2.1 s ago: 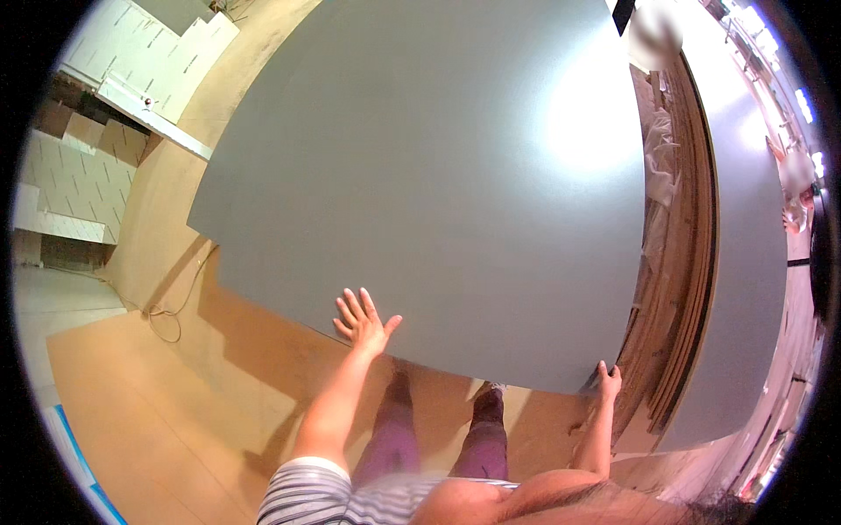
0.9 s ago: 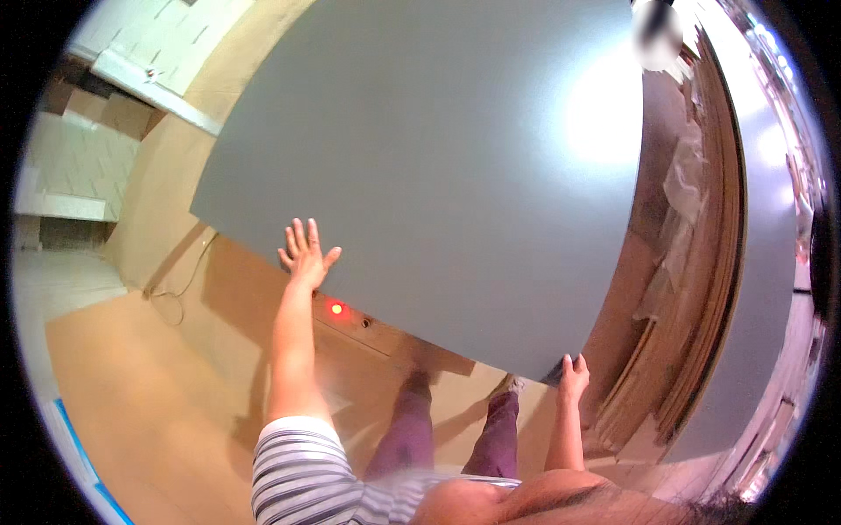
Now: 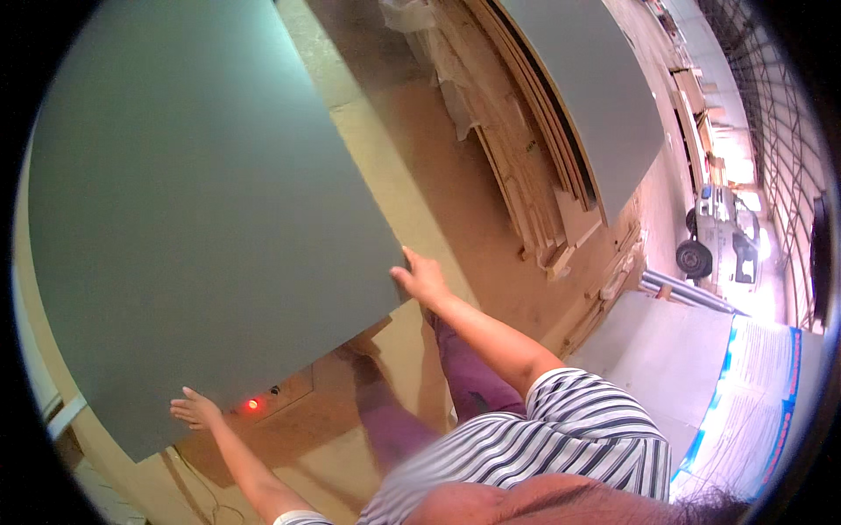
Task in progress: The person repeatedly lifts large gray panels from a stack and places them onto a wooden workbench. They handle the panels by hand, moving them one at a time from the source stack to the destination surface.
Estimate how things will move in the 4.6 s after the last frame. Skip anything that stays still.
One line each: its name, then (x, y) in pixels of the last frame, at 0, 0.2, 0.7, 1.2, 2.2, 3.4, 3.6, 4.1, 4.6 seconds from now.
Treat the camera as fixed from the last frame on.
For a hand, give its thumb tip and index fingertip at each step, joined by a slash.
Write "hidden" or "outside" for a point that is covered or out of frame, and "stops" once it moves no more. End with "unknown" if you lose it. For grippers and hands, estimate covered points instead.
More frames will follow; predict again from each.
large gray panel: (184, 203) (202, 180) (199, 164) (208, 134) (113, 203) stops
large gray panel: (598, 79) (598, 79) (598, 79) (598, 79) (581, 70) (472, 52) (405, 68) (228, 191) (154, 225)
left hand: (186, 390)/(170, 404) (233, 374)/(203, 377) (372, 295)/(357, 261) (367, 290)/(351, 256) (495, 297)/(484, 289) (309, 372)/(311, 368) (304, 377)/(311, 382) (256, 434)/(253, 445) (296, 383)/(260, 392)
right hand: (392, 274)/(403, 248) (402, 303)/(408, 255) (404, 307)/(396, 268) (447, 288)/(443, 271) (615, 221)/(602, 226) (588, 218)/(570, 222) (581, 230)/(563, 232) (523, 277)/(500, 279) (391, 365)/(385, 375)

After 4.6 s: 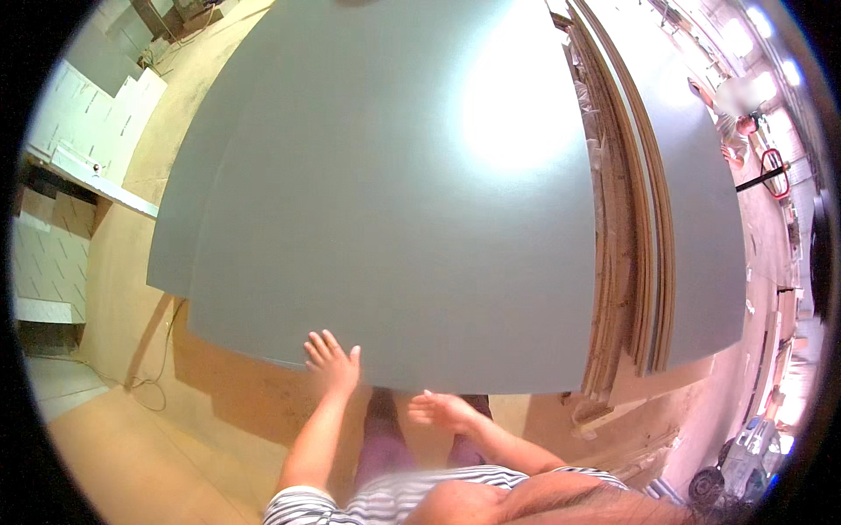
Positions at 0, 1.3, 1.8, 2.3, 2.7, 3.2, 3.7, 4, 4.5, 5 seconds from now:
large gray panel: (401, 171) (331, 183) (344, 184) (398, 162) (419, 149) (415, 127) (396, 121) stops
large gray panel: (696, 203) (696, 203) (696, 203) (696, 203) (696, 203) (696, 203) (699, 278) (693, 256) (671, 231) (597, 183)
right hand: (434, 389)/(421, 394) (513, 318)/(514, 312) (495, 318)/(501, 310) (487, 350)/(504, 318) (481, 353)/(490, 327) (540, 353)/(542, 348) (655, 385)/(640, 397) (626, 388)/(616, 390) (535, 398)/(513, 397) (619, 386)/(604, 384)

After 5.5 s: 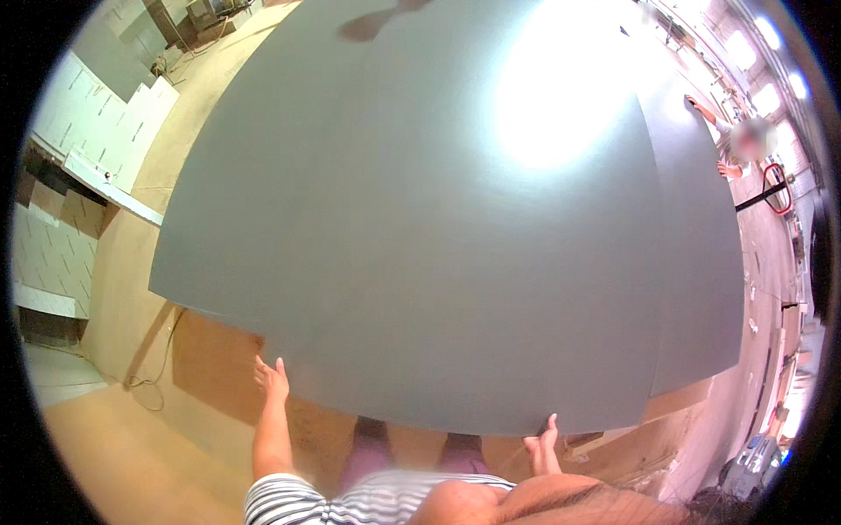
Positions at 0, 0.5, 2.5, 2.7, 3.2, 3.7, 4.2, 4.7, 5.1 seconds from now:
large gray panel: (467, 210) (396, 179) (369, 191) (370, 197) (383, 191) (424, 172) stops
large gray panel: (696, 236) (696, 236) (696, 236) (696, 236) (696, 236) (680, 304) (686, 296) (679, 268) (637, 253)
left hand: (279, 361)/(254, 356) (334, 348)/(304, 330) (249, 291)/(229, 280) (249, 291)/(227, 281) (256, 287)/(234, 279) (328, 361)/(317, 349) (454, 397)/(447, 389) (531, 384)/(520, 387) (392, 370)/(383, 368)
right hand: (555, 413)/(540, 407) (417, 403)/(406, 408) (463, 374)/(480, 344) (464, 372)/(477, 345) (466, 369)/(476, 346) (631, 408)/(626, 420) (633, 401)/(619, 408) (546, 403)/(534, 395) (569, 414)/(547, 410)

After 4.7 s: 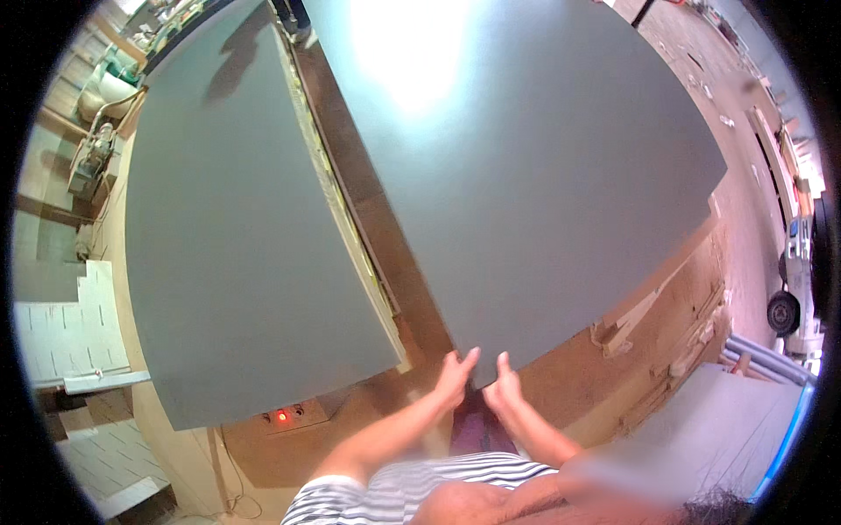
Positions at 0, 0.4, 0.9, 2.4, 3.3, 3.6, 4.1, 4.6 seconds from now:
large gray panel: (513, 151) (433, 174) (363, 198) (227, 278) (233, 282) (246, 262) (245, 254) (255, 248)
left hand: (469, 351)/(469, 353) (339, 397)/(338, 395) (320, 407)/(314, 415) (260, 387)/(240, 388) (222, 387)/(208, 387) (221, 386)/(207, 386) (318, 361)/(298, 337) (320, 358)/(302, 334)
right hand: (507, 356)/(493, 352) (539, 356)/(519, 357) (578, 318)/(566, 320) (462, 301)/(471, 292) (386, 317)/(395, 303) (382, 343)/(393, 313) (397, 364)/(392, 332) (399, 362)/(400, 333)

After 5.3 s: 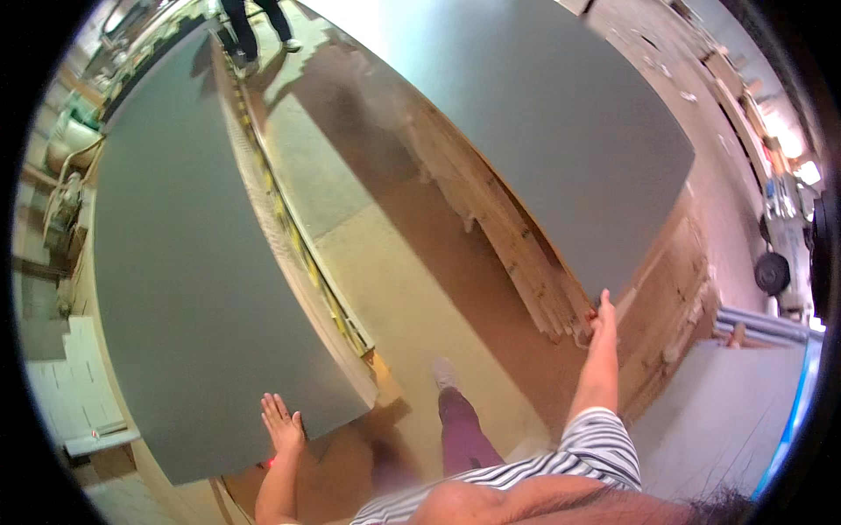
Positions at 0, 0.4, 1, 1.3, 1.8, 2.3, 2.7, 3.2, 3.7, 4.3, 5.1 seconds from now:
large gray panel: (559, 112) (499, 111) (454, 127) (433, 153) (366, 180) (272, 235) (223, 256) (195, 281) (199, 312) (185, 329) (215, 301)
left hand: (296, 414)/(276, 395) (327, 409)/(303, 397) (454, 386)/(451, 390) (386, 418)/(385, 412) (345, 443)/(345, 440) (272, 470)/(269, 475) (263, 460)/(246, 463) (277, 428)/(251, 426) (264, 425)/(239, 424) (217, 431)/(199, 429) (215, 432)/(199, 429)
right hand: (608, 289)/(598, 298) (569, 322)/(561, 329) (479, 398)/(457, 400) (555, 364)/(528, 365) (565, 322)/(559, 329) (479, 383)/(474, 391) (374, 443)/(378, 439) (430, 340)/(442, 316) (447, 315)/(463, 301) (359, 354)/(369, 339) (365, 357)/(373, 336)

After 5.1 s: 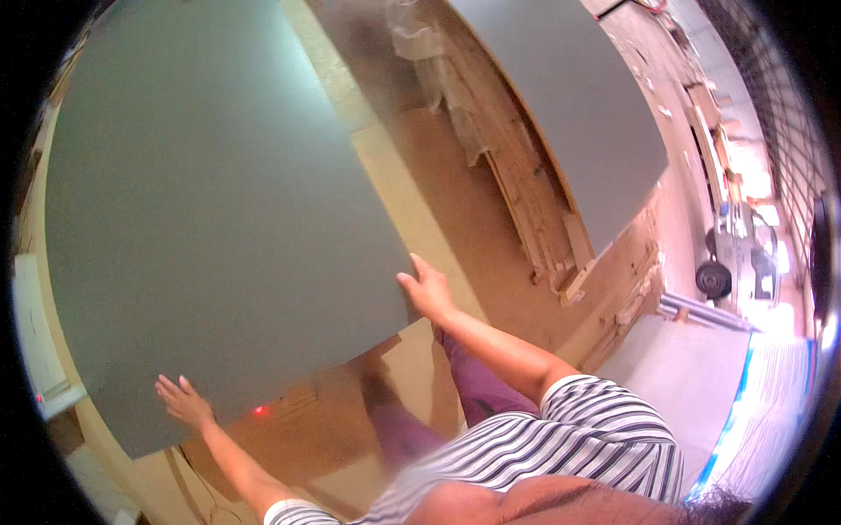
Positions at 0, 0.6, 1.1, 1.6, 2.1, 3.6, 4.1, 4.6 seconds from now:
large gray panel: (204, 203) (203, 197) (174, 164) (174, 164) (174, 164) (174, 164) (174, 164) hidden
large gray panel: (585, 98) (585, 98) (591, 138) (579, 101) (582, 66) (340, 88) (148, 190) (152, 180)
left hand: (181, 378)/(160, 375) (186, 381)/(169, 388) (268, 377)/(238, 383) (275, 375)/(243, 383) (350, 348)/(322, 345) (271, 412)/(257, 424) (293, 384)/(253, 387) (294, 370)/(248, 381)
right hand: (404, 275)/(413, 254) (392, 286)/(402, 263) (591, 263)/(587, 274) (577, 249)/(570, 259) (509, 283)/(494, 287) (496, 305)/(486, 311) (363, 387)/(359, 394) (498, 236)/(514, 226)

